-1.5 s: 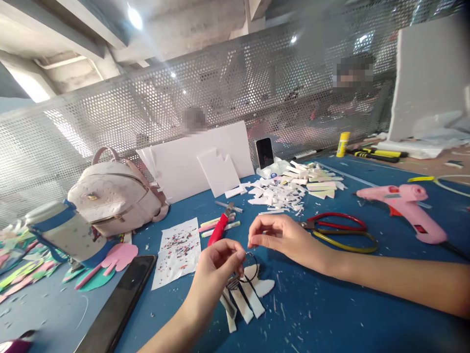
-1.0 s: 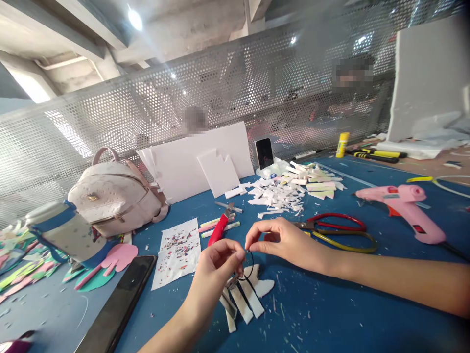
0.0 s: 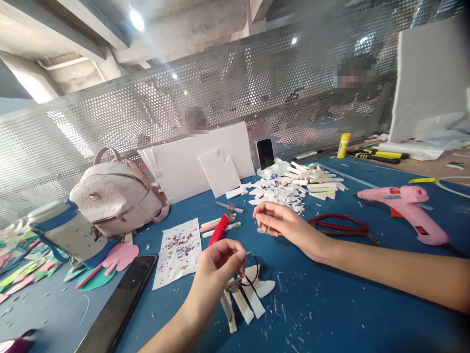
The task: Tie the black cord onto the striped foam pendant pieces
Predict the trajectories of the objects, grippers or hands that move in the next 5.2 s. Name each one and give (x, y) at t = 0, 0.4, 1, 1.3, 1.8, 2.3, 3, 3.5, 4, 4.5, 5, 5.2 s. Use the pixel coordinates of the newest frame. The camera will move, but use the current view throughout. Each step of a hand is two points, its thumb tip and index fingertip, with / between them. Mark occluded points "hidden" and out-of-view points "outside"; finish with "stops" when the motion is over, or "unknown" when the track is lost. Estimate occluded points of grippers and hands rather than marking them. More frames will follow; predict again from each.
left hand: (248, 249)/(245, 257) (248, 248)/(245, 257) (248, 249)/(245, 257) (248, 249)/(246, 258) (248, 249)/(246, 256) (248, 249)/(245, 256) (247, 249)/(246, 256) (249, 249)/(246, 257) (249, 250)/(246, 258) (239, 245)/(236, 252) stops
right hand: (255, 215)/(257, 219) (255, 215)/(255, 218) (251, 226)/(254, 221) (252, 229)/(256, 220) (249, 231)/(252, 228) (251, 233)/(252, 229) (254, 250)/(245, 239) (265, 236)/(253, 239) (312, 314)/(303, 326) (399, 340)/outside (392, 328)/(421, 344) (355, 294)/(367, 321)

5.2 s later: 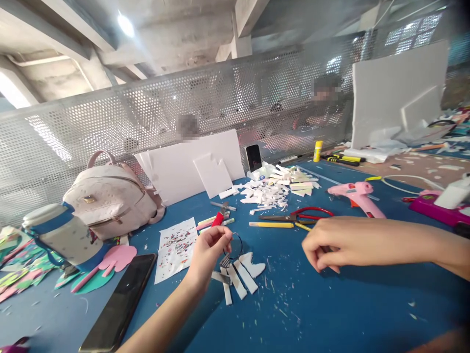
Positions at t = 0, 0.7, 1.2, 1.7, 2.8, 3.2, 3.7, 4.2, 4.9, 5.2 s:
left hand: (235, 231)/(233, 239) (236, 235)/(234, 242) (237, 238)/(235, 234) (237, 240)/(236, 241) (238, 243)/(237, 243) (238, 243)/(237, 242) (239, 244)/(239, 243) stops
right hand: (322, 259)/(329, 276) (236, 242)/(237, 244) (238, 235)/(239, 240) (238, 242)/(240, 246) stops

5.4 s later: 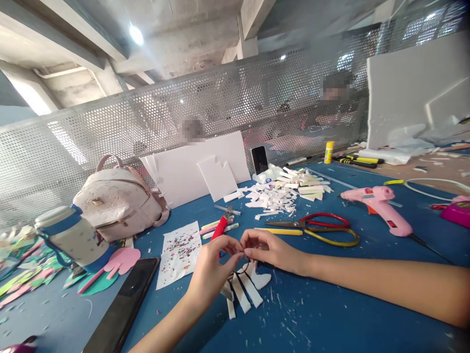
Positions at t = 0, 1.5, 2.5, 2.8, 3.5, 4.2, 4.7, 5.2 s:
left hand: (239, 253)/(243, 253) (240, 250)/(244, 254) (240, 249)/(240, 244) (237, 250)/(240, 245) (238, 250)/(243, 252) (243, 254)/(243, 256) (244, 258)/(239, 261) (243, 259)/(240, 262)

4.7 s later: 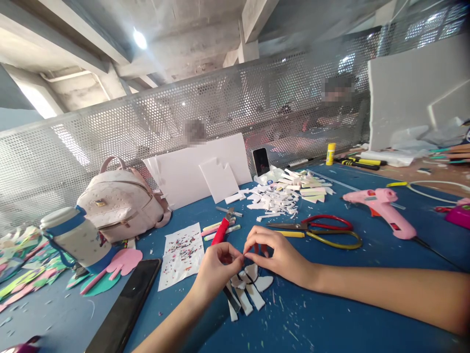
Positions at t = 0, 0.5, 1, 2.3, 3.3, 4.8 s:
right hand: (247, 254)/(246, 256) (248, 256)/(247, 257) (249, 256)/(248, 259) (246, 254)/(247, 258) (249, 254)/(250, 257) (255, 239)/(264, 250)

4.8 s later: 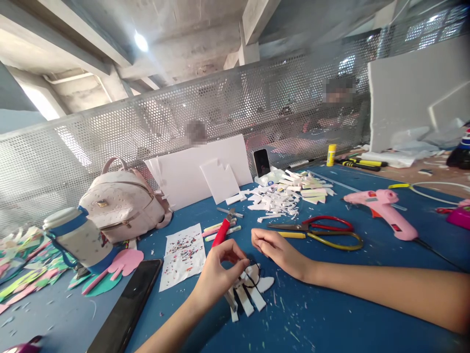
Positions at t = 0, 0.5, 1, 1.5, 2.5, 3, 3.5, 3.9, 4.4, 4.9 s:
striped foam pendant with black cord loop: (248, 289) (247, 289) (248, 289) (248, 290) (248, 289) (248, 289) (248, 289) (247, 287) (249, 278) (248, 289)
left hand: (250, 261)/(247, 265) (250, 259)/(246, 263) (250, 259)/(246, 264) (250, 259)/(246, 263) (249, 258)/(246, 263) (249, 257)/(246, 262) (251, 256)/(247, 261) (246, 244)/(246, 258) (215, 225)/(234, 222) (188, 214)/(196, 219)
right hand: (256, 240)/(265, 251) (247, 243)/(252, 254) (249, 241)/(262, 253) (249, 237)/(256, 252) (250, 244)/(264, 256) unknown

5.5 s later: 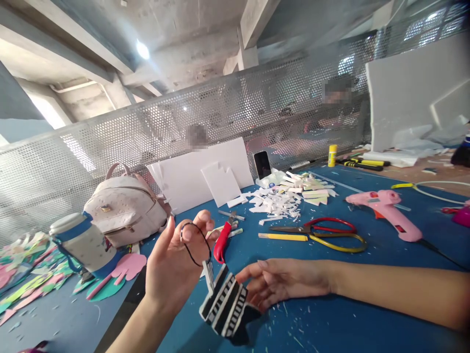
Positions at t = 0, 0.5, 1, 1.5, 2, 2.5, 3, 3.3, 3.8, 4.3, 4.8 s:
striped foam pendant with black cord loop: (227, 303) (206, 280) (212, 290) (217, 310) (218, 306) (234, 296) (259, 224) (281, 178) (307, 164) hidden hidden
left hand: (176, 215)/(183, 241) (155, 213)/(195, 192) (168, 215)/(202, 195) (171, 215)/(201, 200) (186, 219)/(208, 199) (253, 250)/(262, 270) (254, 158)/(258, 169) (273, 128)/(276, 139) (302, 121)/(308, 126) (292, 143)/(291, 141) (309, 229)/(315, 223)
right hand: (257, 262)/(235, 286) (258, 255)/(234, 286) (260, 267)/(229, 291) (274, 303)/(234, 339) (267, 277)/(229, 299) (259, 283)/(239, 290) (261, 296)/(238, 303) (262, 298)/(241, 303) (264, 297)/(245, 302) (258, 287)/(242, 303) (275, 301)/(246, 281)

